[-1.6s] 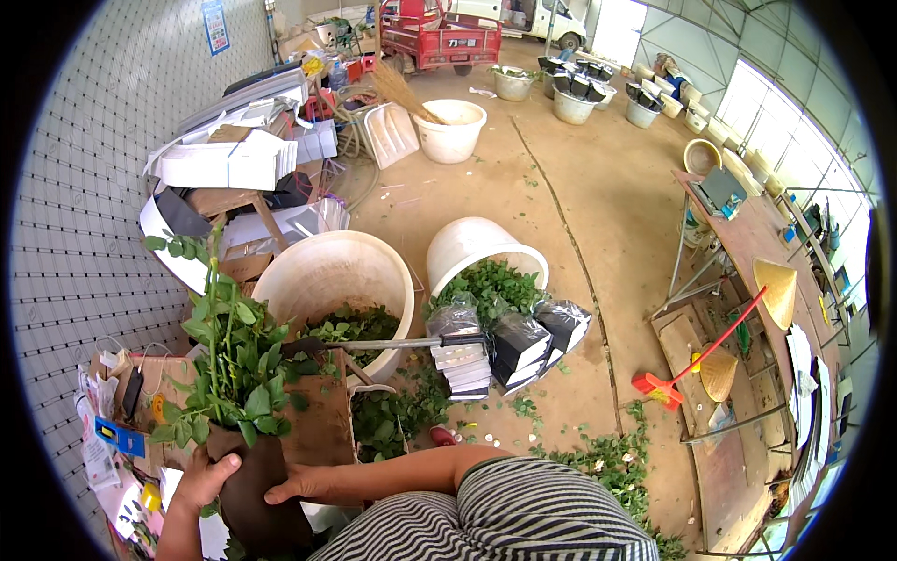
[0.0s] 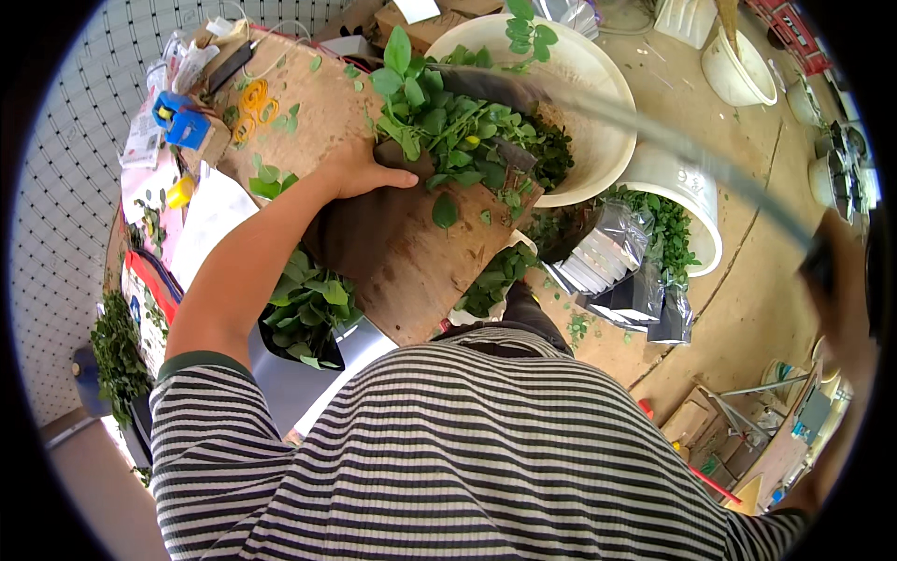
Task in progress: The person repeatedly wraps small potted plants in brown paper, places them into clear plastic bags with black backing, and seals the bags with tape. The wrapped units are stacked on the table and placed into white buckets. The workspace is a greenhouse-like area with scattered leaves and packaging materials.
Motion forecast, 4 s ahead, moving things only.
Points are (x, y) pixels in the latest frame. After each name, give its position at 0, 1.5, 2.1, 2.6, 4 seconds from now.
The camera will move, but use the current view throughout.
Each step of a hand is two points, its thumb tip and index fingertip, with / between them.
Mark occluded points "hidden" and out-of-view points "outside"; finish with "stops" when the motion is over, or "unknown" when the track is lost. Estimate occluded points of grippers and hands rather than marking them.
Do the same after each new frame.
leafy bouquet in black sleeve: (371, 231) (361, 272) (368, 256) (423, 235) (406, 240)
brown wrapping cloth: (362, 224) (415, 250) (416, 228) (343, 274) (327, 242)
long metal stem cutter lever: (652, 129) hidden hidden (584, 237) (584, 237)
yellow rubber band: hidden (282, 102) (279, 83) (451, 100) (448, 104)
left hand: (408, 178)/(389, 146) (436, 192)/(408, 159) (430, 190)/(405, 155) (392, 267)/(382, 175) (434, 262)/(451, 183)
right hand: (811, 294)/(825, 248) (291, 107)/(292, 104) (274, 72)/(281, 75) (493, 103)/(475, 100) (420, 87)/(448, 79)

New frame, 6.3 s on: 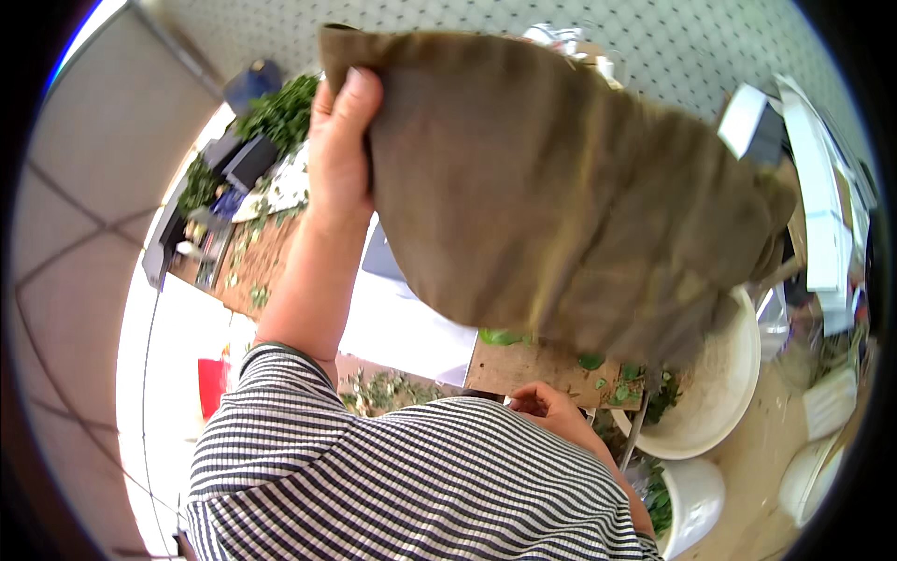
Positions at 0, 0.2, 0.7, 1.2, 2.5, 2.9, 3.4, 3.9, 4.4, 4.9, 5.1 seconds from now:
leafy bouquet in black sleeve: (498, 337) (498, 337) (498, 337) (487, 272) (450, 224) (450, 224) (450, 224) (450, 224) (444, 235) stops
brown wrapping cloth: (554, 196) (361, 142) (268, 230) stops
clear plastic wrapping sheet: (406, 330) (406, 330) (406, 330) (406, 330) (409, 317) (390, 317) (367, 257) (383, 238) (390, 249) (400, 234) (395, 229)
left hand: (353, 74)/(368, 49) (222, 150)/(230, 136) (245, 232)/(218, 232) (401, 303)/(395, 293) (378, 329)/(372, 313) (363, 328)/(364, 304) (318, 235)/(335, 219) (347, 227)/(350, 236) (393, 209)/(399, 154) (386, 216)/(397, 171) (380, 218)/(392, 172)
right hand: (514, 416)/(515, 399) (511, 403)/(516, 380) (532, 266)/(554, 218) (556, 282)/(547, 252) (419, 282)/(419, 269) (397, 330)/(397, 325) (381, 234)/(392, 232) (400, 208)/(417, 211) (401, 208)/(417, 215) (528, 210)/(534, 200) (531, 102)/(547, 100)

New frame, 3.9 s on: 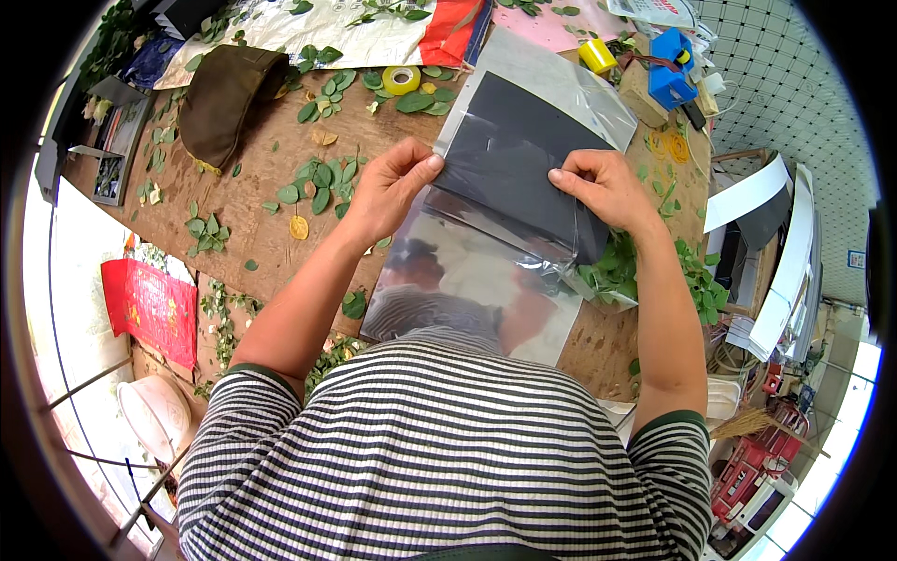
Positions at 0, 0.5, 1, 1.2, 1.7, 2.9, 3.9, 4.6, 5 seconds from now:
leafy bouquet in black sleeve: (568, 189) (559, 209) (564, 211) (569, 210) (562, 218) (563, 206) (537, 219) (571, 200) (571, 200)
clear plastic wrapping sheet: (505, 203) (504, 219) (536, 210) (538, 205) (540, 208) (529, 205) (501, 219) (555, 123) (536, 175)
clear tape strip: hidden hidden hidden hidden (693, 84) (560, 172) (562, 188) (562, 188) hidden
left hand: (438, 162)/(432, 173) (535, 165)/(575, 89) (520, 173)/(545, 102) (519, 178)/(542, 101) (519, 185)/(540, 109) (520, 175)/(544, 100) (455, 69)/(488, 110) (508, 107)/(520, 100) (453, 213)/(523, 143)
right hand: (555, 176)/(569, 186) (551, 174)/(565, 191) (663, 237)/(671, 229) (691, 108)/(695, 110) (699, 73)/(696, 74) (570, 139)/(587, 147) (580, 177)/(539, 129) (608, 137)/(609, 113) (587, 193)/(587, 192)

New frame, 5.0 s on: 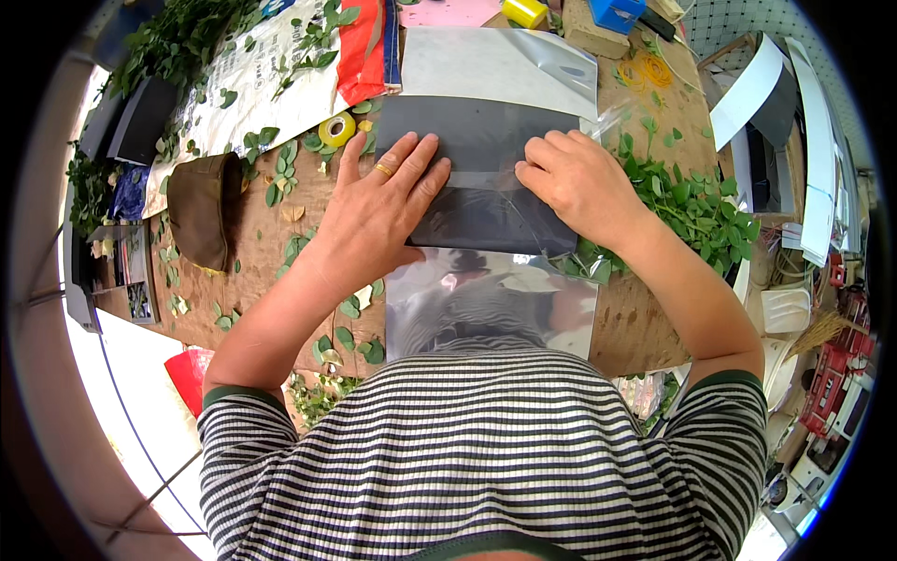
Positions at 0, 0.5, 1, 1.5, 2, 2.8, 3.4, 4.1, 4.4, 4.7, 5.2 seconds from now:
leafy bouquet in black sleeve: (540, 189) (540, 188) (523, 192) (535, 184) (535, 174) (543, 174) (539, 186) (576, 187) (576, 187) (560, 196) (580, 196)
clear plastic wrapping sheet: (484, 182) (493, 178) (494, 185) (500, 175) (502, 164) (499, 168) (508, 168) (570, 174) (570, 174) (507, 183) (539, 185)
clear tape strip: hidden hidden outside (642, 45) (432, 200) (431, 193) hidden hidden hidden hidden hidden
clear tape strip: hidden hidden hidden hidden hidden hidden outside (633, 89) (625, 217) (563, 328) (562, 324)
left hand: (415, 254)/(450, 160) (400, 256)/(432, 178) (404, 269)/(432, 198) (408, 253)/(437, 184) (404, 250)/(428, 149) (419, 245)/(420, 142) (415, 182)/(409, 118) (609, 29)/(600, 35) outside (545, 123)/(536, 111) (509, 234)/(565, 136)
right hand: (546, 180)/(545, 179) (664, 140)/(660, 133) outside (635, 50)/(637, 56) (446, 225)/(433, 211) (473, 306)/(453, 269) outside (687, 141)/(677, 120) (640, 295)/(621, 257) (566, 361)/(557, 362) (567, 345)/(555, 345)

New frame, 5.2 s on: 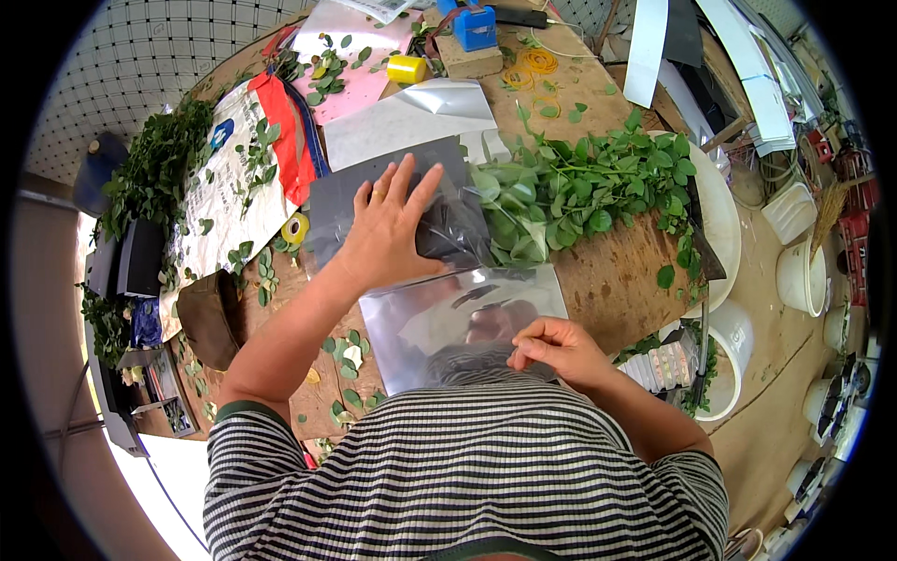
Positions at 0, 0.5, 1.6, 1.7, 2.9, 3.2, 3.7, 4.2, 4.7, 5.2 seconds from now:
leafy bouquet in black sleeve: (476, 203) (484, 102) (489, 204) (482, 191) (505, 198) (505, 198) (505, 198) (533, 149) (517, 126) (585, 127)
clear plastic wrapping sheet: (435, 210) (415, 104) (440, 226) (435, 217) (445, 226) (445, 226) (445, 226) (423, 171) (394, 148) (403, 150)
clear tape strip: (516, 320) (433, 83) hidden hidden hidden hidden hidden hidden hidden hidden
clear tape strip: hidden hidden hidden hidden (512, 94) (508, 229) (476, 275) (450, 118) (424, 155) (417, 166)
left hand: (440, 262)/(444, 162) (434, 143)/(425, 130) (424, 171)/(422, 177) (417, 159)/(412, 156) (465, 35)/(467, 52) (441, 131)/(442, 134) (416, 173)/(404, 128) (392, 174)/(398, 132) (416, 154)/(407, 155) (414, 166)/(403, 153)
right hand: (527, 337)/(518, 341) (444, 88)/(438, 90) (498, 67)/(492, 64) (490, 2)/(495, 8) (557, 139)/(543, 125) (541, 321)/(527, 319) (503, 326)/(498, 330) (457, 138)/(454, 149) (427, 185)/(423, 190) (421, 181)/(430, 191)

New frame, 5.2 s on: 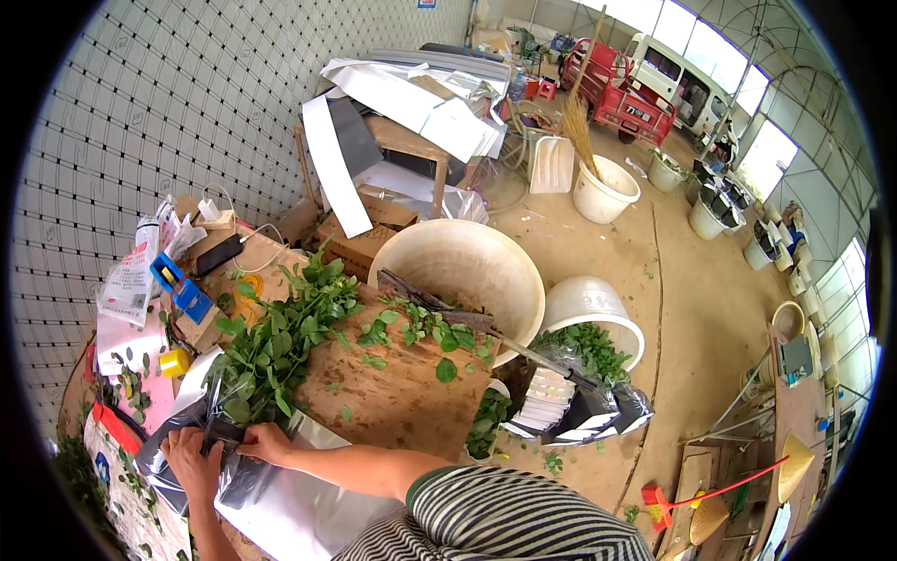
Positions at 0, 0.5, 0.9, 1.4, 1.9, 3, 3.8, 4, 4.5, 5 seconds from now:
leafy bouquet in black sleeve: (238, 393) (272, 438) (311, 485) outside outside stops
clear plastic wrapping sheet: (203, 442) (206, 445) (219, 436) (224, 437) hidden hidden hidden hidden hidden hidden
left hand: (218, 447)/(204, 444) (217, 437)/(203, 435) (222, 427)/(197, 414) (313, 470)/(289, 447) (357, 494)/(332, 473) (354, 493)/(330, 471) (338, 484)/(334, 475) (340, 486)/(334, 473) (333, 481)/(327, 465) (335, 481)/(327, 467)
right hand: (239, 447)/(249, 449) (334, 494)/(339, 491) (473, 527)/(471, 523) (505, 560)/(503, 551) outside/(522, 559) outside outside stops

